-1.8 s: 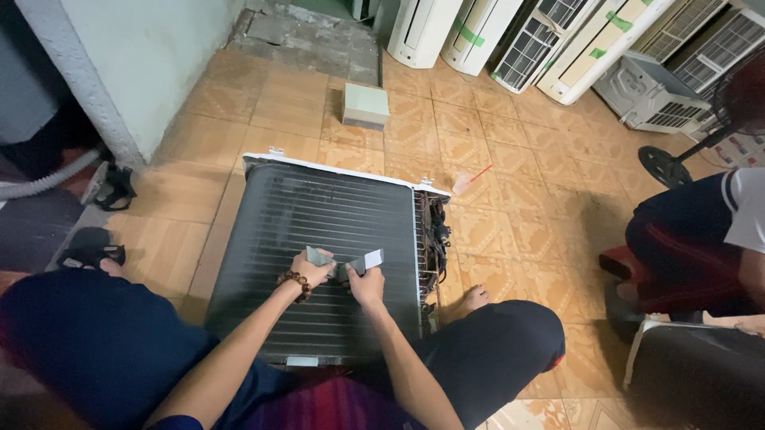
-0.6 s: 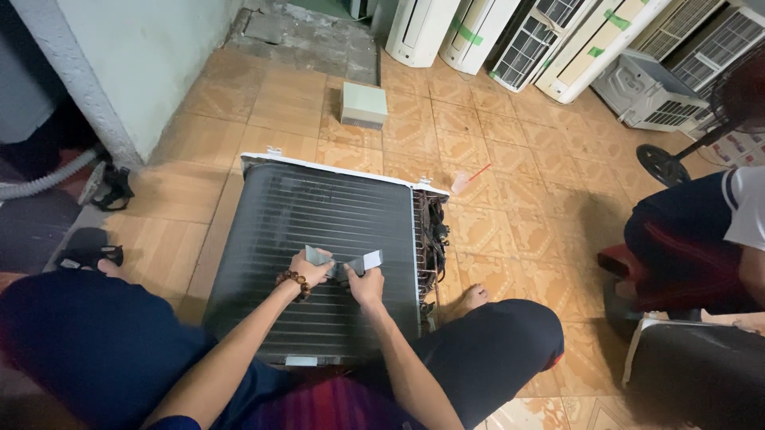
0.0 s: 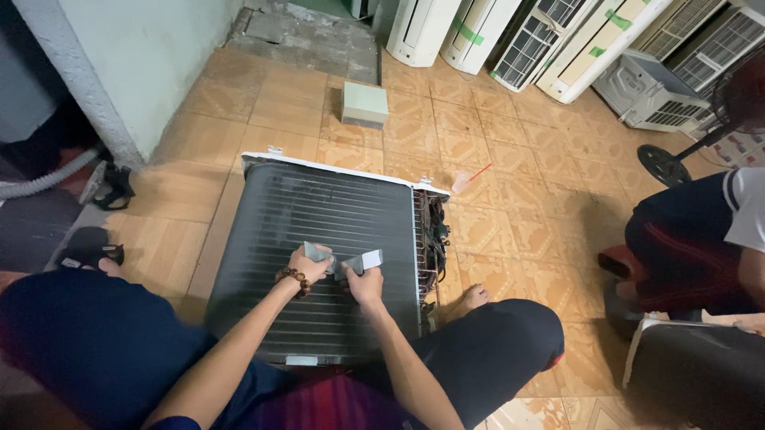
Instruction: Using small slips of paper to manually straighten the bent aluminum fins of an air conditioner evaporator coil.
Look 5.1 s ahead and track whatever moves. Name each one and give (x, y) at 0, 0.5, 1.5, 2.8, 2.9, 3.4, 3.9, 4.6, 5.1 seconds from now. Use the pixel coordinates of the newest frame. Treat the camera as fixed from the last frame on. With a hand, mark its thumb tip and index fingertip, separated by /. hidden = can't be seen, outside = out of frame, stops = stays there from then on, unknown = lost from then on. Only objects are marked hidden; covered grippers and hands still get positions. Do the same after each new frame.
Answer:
gray flexible slip: (317, 253) (316, 255) (319, 252) (320, 252) (320, 251) (322, 251) (318, 251) (306, 228) (315, 238)
gray flexible slip with white end: (360, 263) (359, 264) (361, 262) (357, 264) (357, 261) (354, 262) (366, 261) (369, 237) (358, 253)
left hand: (333, 260)/(329, 254) (330, 263)/(322, 258) (335, 259)/(322, 253) (331, 258)/(317, 252) (333, 259)/(317, 253) (343, 260)/(321, 253) (335, 253)/(328, 249) (306, 222)/(310, 216) (312, 226)/(314, 225)
right hand: (341, 264)/(353, 271) (341, 266)/(354, 271) (344, 263)/(353, 272) (341, 264)/(349, 274) (343, 262)/(348, 275) (346, 259)/(346, 280) (363, 255)/(356, 272) (370, 251)/(371, 247) (354, 259)/(355, 262)

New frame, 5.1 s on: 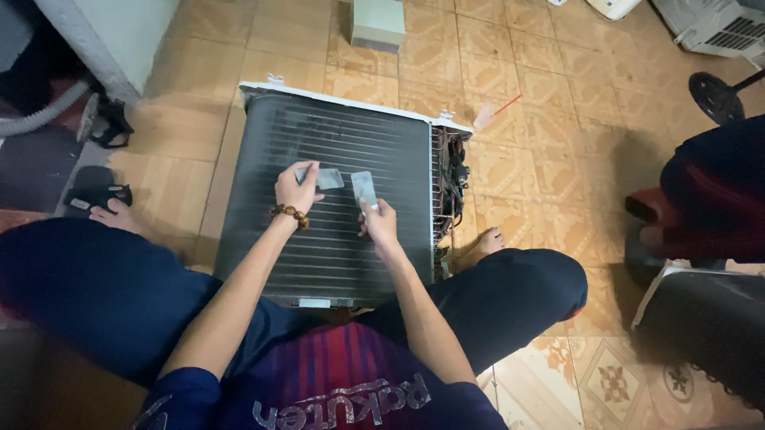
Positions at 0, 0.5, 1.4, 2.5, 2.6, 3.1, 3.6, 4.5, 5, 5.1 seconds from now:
gray flexible slip: (319, 178) (339, 176) (335, 177) (332, 174) (332, 174) (329, 179) (327, 207) stops
gray flexible slip with white end: (366, 195) (366, 192) (366, 194) (361, 196) (360, 199) (369, 197) (365, 208) stops
left hand: (315, 165)/(318, 163) (346, 192)/(324, 171) (337, 177)/(328, 174) (333, 175)/(327, 171) (332, 175)/(326, 171) (329, 183)/(321, 179) (328, 205)/(325, 196) stops
right hand: (361, 200)/(362, 204) (358, 195)/(359, 196) (359, 194)/(363, 207) (358, 200)/(370, 217) (356, 201)/(368, 218) (364, 204)/(373, 217) (360, 213)/(370, 218) (355, 217)/(364, 223) stops

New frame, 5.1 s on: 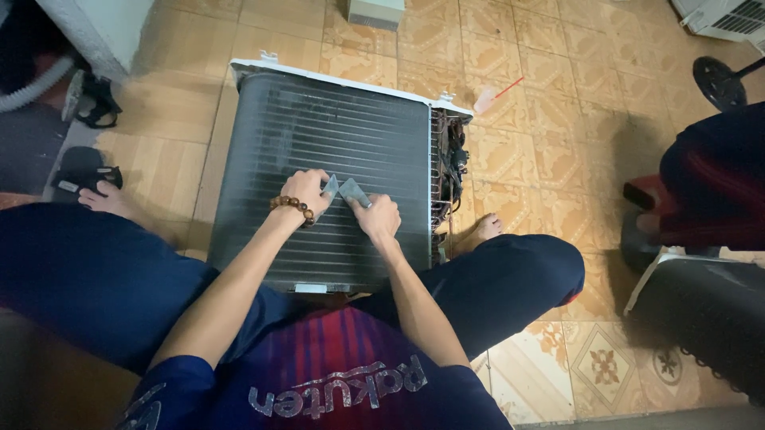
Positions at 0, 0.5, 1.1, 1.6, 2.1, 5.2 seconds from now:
gray flexible slip: (326, 193) (330, 173) (335, 161) (330, 167) (314, 156) (625, 196)
gray flexible slip with white end: (356, 195) (371, 175) (373, 173) (391, 174) (381, 165) (647, 231)
left hand: (324, 194)/(325, 181) (329, 173)/(324, 159) (327, 145)/(333, 143) (344, 169)/(330, 152) (330, 153)/(327, 143) unknown
right hand: (351, 203)/(361, 213) (365, 182)/(366, 188) (374, 173)/(377, 162) (396, 156)/(397, 180) (391, 164)/(384, 155) (656, 236)/(649, 237)

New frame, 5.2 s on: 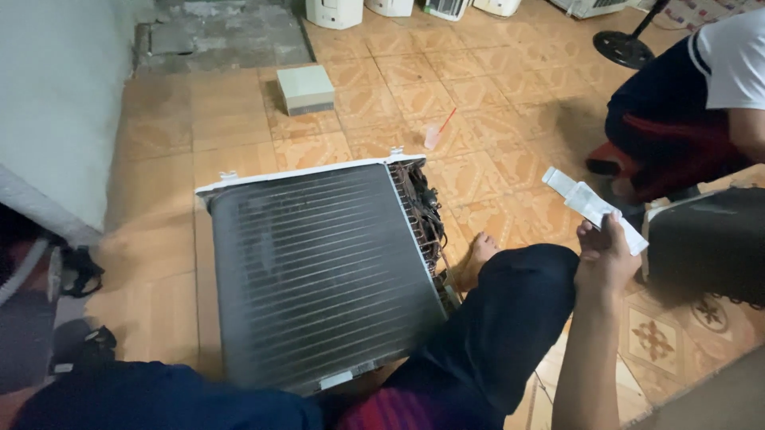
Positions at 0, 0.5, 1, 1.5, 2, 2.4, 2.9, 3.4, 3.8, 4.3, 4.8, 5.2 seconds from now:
gray flexible slip: (574, 193) (569, 194) (499, 173) (340, 227) (288, 211) (262, 225) (286, 264) (293, 260) (302, 263) stops
gray flexible slip with white end: (606, 217) (603, 222) (545, 186) (382, 211) (392, 201) (406, 206) (379, 243) (372, 247) (354, 253) (347, 256) stops
right hand: (615, 219)/(611, 221) (613, 223)/(611, 220) (550, 186)/(547, 182) (381, 205)/(390, 208) (387, 201)/(396, 200) (405, 201)/(413, 211) (362, 234)/(355, 236) (363, 232)/(352, 239) (346, 244)/(354, 265) (336, 260)/(347, 271) (332, 269)/(344, 278) (331, 272)/(342, 280)

